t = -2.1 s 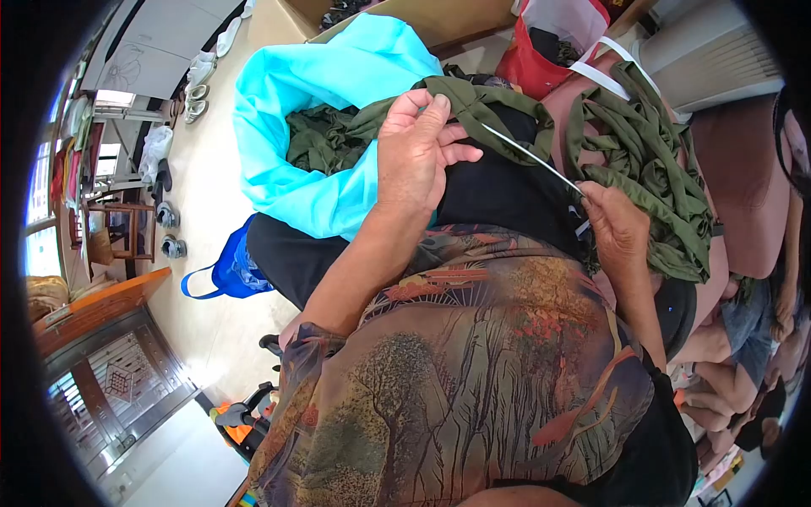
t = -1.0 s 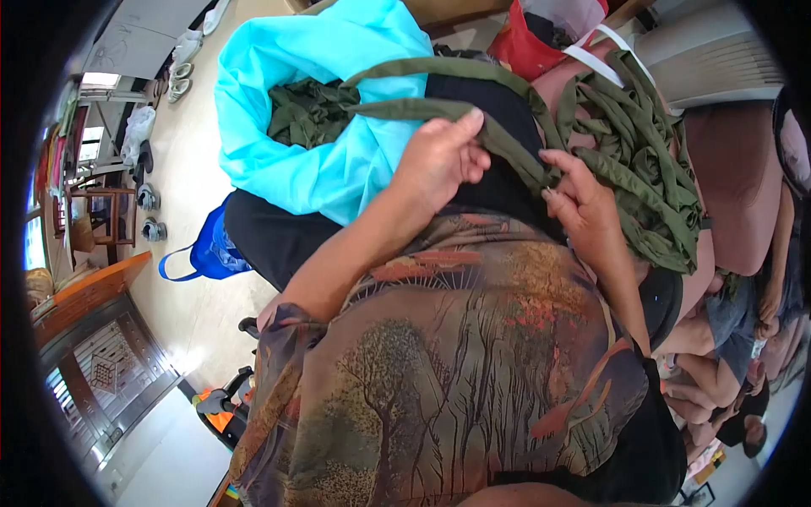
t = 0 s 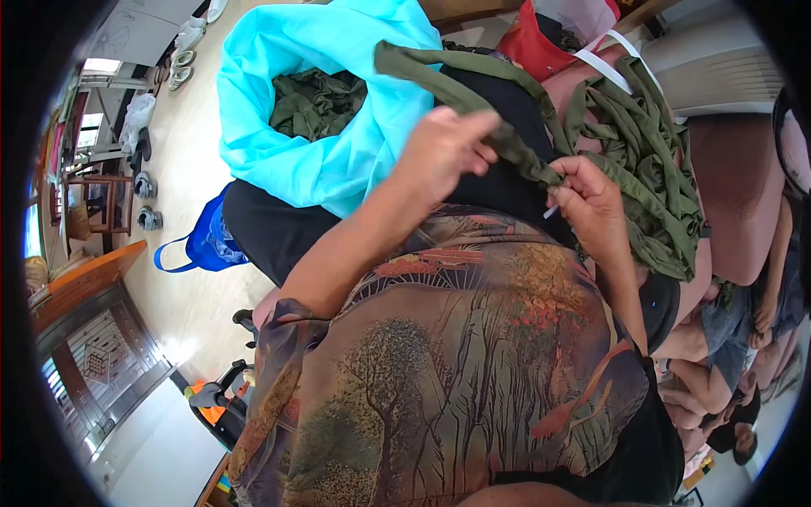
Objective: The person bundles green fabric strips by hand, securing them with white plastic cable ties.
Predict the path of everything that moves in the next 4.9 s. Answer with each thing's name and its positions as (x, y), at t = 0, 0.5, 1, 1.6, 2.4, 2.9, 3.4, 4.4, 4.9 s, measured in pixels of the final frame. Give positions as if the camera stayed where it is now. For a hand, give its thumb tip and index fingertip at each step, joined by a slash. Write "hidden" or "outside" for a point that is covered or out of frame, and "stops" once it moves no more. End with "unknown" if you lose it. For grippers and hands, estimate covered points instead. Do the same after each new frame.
green fabric strip: (475, 104) (474, 115) (510, 128) (502, 124) (543, 148) (547, 141) (554, 134) (521, 97) (569, 68)
white elastic band: (551, 210) (555, 218) (558, 207) (580, 220) hidden hidden hidden (565, 171) (587, 190)
left hand: (490, 113)/(489, 123) (432, 71)/(451, 81) (517, 107)/(510, 115) (485, 74)/(482, 83) (528, 122)/(522, 138) (511, 98)/(513, 122) (563, 153)/(555, 164) (482, 36)/(476, 47) (567, 23)/(567, 47)
right hand: (555, 191)/(549, 172) (561, 197)/(559, 181) (548, 165)/(554, 151) (572, 182)/(583, 146) (583, 241)/(583, 218) (583, 228)/(578, 195) (565, 200)/(577, 157) (582, 209)/(589, 211) (570, 123)/(582, 87)

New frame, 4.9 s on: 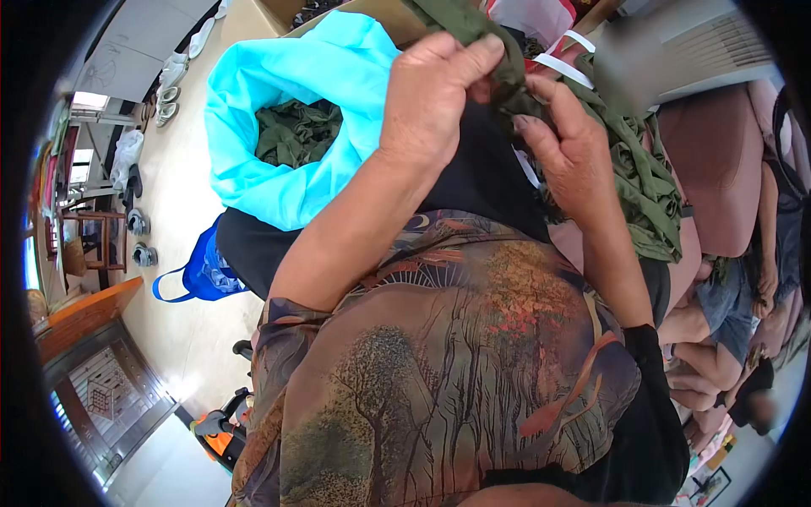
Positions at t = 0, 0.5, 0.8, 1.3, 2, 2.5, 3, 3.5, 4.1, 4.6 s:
green fabric strip: (507, 70) (637, 12) (617, 67) (695, 130) (519, 159) (531, 162) (540, 177) (558, 89) (535, 196) (531, 141)
left hand: (496, 30)/(500, 51) (639, 27)/(638, 22) (570, 55)/(548, 53) (676, 3)/(665, 8) (486, 106)/(483, 130) (546, 215)/(528, 230) (522, 139)/(510, 155) outside (517, 176)/(497, 187) (552, 173)/(537, 177)
right hand: (518, 120)/(525, 85) (613, 55)/(619, 13) (686, 41)/(660, 16) (784, 189)/(767, 146) (541, 221)/(540, 213) (548, 228)/(545, 192) (562, 240)/(558, 209) (578, 168)/(574, 107) (548, 225)/(536, 176) (538, 185)/(536, 158)

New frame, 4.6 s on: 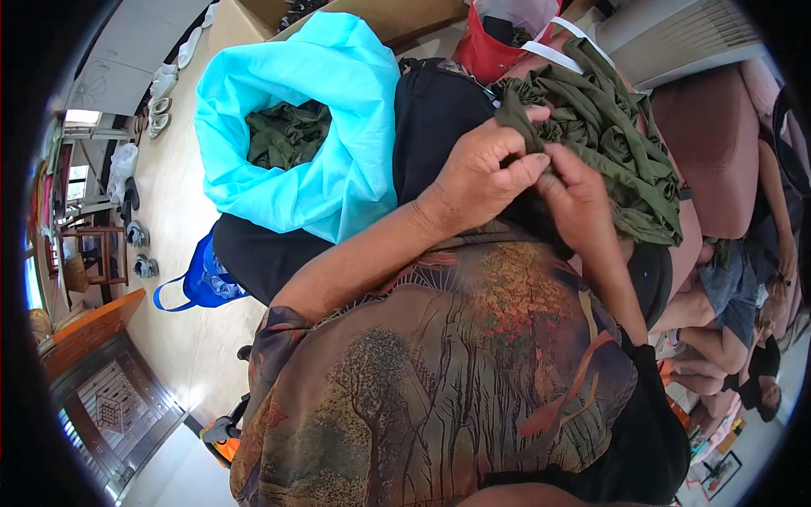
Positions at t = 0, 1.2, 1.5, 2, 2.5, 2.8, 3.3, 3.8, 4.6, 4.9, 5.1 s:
green fabric strip: (520, 127) (466, 137) (470, 138) (485, 137) (493, 142) (480, 152) (480, 185) (472, 187) (468, 171) stops
pile of green fabric strips: (615, 139) (615, 139) (615, 139) (615, 139) (615, 139) (615, 139) (612, 156) (617, 168) stops
left hand: (542, 158)/(527, 164) (419, 96)/(420, 76) (435, 93)/(453, 128) (472, 119)/(473, 144) (479, 118)/(480, 123) (475, 118)/(484, 124) (448, 119)/(453, 124) (434, 122)/(440, 122) (454, 120)/(465, 117) stops
right hand: (529, 171)/(526, 144) (499, 188)/(485, 189) (490, 186)/(479, 186) (500, 175)/(500, 146) (503, 183)/(504, 137) (513, 172)/(519, 137) (629, 146)/(638, 132) (634, 181)/(657, 165) (534, 159)/(545, 144) (516, 166)/(519, 157) (513, 168)/(514, 160)

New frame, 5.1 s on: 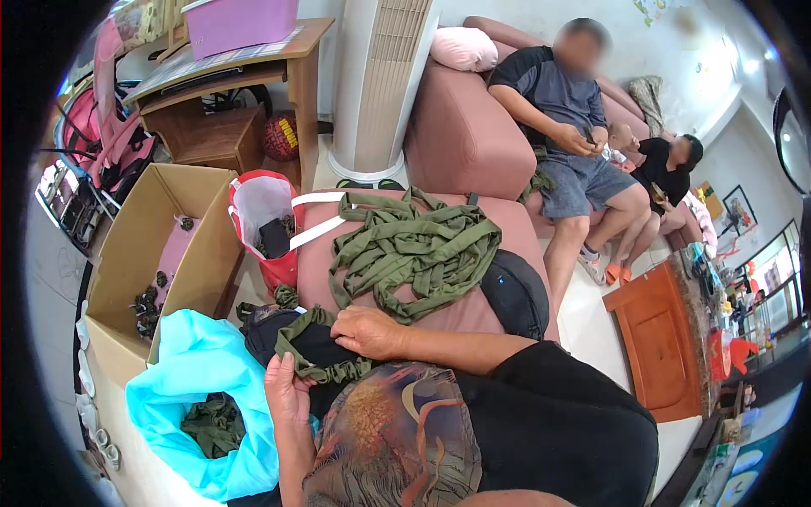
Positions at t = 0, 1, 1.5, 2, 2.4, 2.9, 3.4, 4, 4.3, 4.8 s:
green fabric strip: (319, 371) (321, 370) (307, 357) (252, 328) (301, 354) (297, 351) (348, 344) (384, 316) (384, 321) (379, 323)
white elastic band: hidden hidden hidden hidden (262, 326) (288, 329) (310, 322) (315, 312) stops
left hand: (287, 352)/(292, 346) (288, 352)/(293, 345) (275, 344)/(277, 337) (234, 324)/(225, 298) (306, 356)/(301, 361) (322, 365)/(321, 361) (286, 322)/(345, 310) (370, 295)/(358, 276) (374, 312)/(361, 295) (354, 307)/(367, 303)
right hand: (342, 343)/(339, 337) (341, 339)/(340, 334) (327, 333)/(324, 322) (292, 354)/(268, 336) (335, 367)/(319, 356) (326, 363)/(300, 354) (368, 344)/(347, 336) (413, 328)/(397, 318) (399, 331)/(382, 306) (397, 326)/(378, 315)

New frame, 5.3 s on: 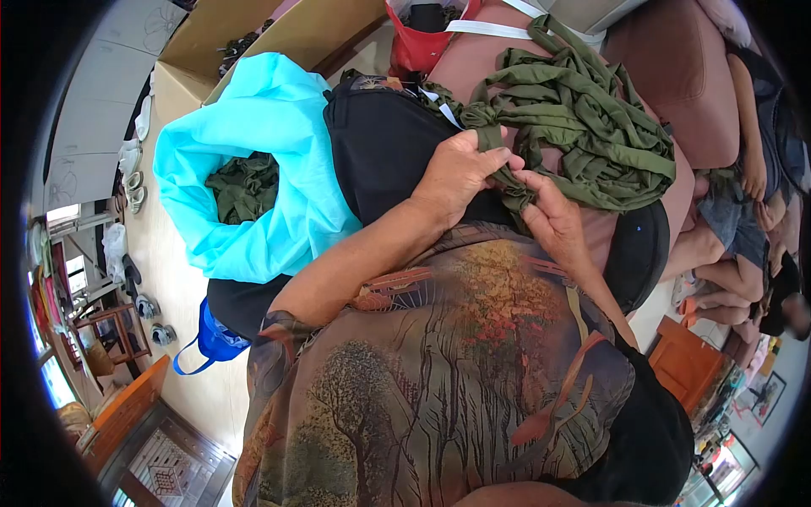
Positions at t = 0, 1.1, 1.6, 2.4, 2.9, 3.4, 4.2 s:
green fabric strip: (509, 184) (513, 174) (522, 190) (497, 170) (505, 166) (475, 144) (407, 123)
thin metal threading rod: hidden hidden hidden hidden (490, 123) (444, 103) (326, 97)
left hand: (507, 148)/(509, 136) (501, 170)/(506, 164) (511, 182)/(498, 173) (479, 129)/(472, 137) (489, 144)/(489, 151) (456, 114)/(463, 118) (301, 81)/(321, 82)
right hand: (527, 205)/(519, 172) (516, 194)/(514, 151) (528, 207)/(522, 164) (510, 186)/(500, 158) (510, 180)/(507, 151) (488, 162)/(481, 134) (458, 156)/(463, 122)

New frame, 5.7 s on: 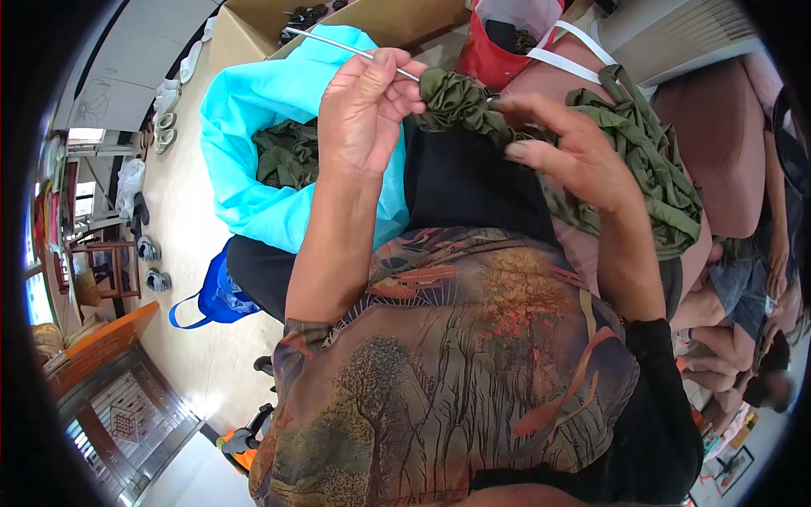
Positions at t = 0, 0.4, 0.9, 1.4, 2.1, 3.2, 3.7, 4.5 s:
green fabric strip: (463, 108) (452, 104) (477, 105) (471, 121) (494, 138) (464, 121) (478, 130) (502, 191)
thin metal threading rod: (374, 57) (367, 63) (374, 54) (354, 62) (410, 85) (357, 63) (373, 59) (377, 41)
white elastic band: hidden (482, 103) hidden hidden hidden hidden hidden (485, 122)
left hand: (381, 53)/(401, 57) (371, 55)/(387, 59) (385, 49)/(402, 54) (359, 54)/(374, 56) (369, 66)/(379, 58) (364, 56)/(385, 57) (416, 68)/(432, 75) (392, 48)/(417, 48)
right hand: (515, 141)/(509, 113) (491, 121)/(508, 123) (513, 114)/(525, 113) (527, 173)/(552, 172) (534, 191)/(543, 181) (460, 114)/(484, 108) (493, 134)/(512, 136) (484, 139)/(496, 137)

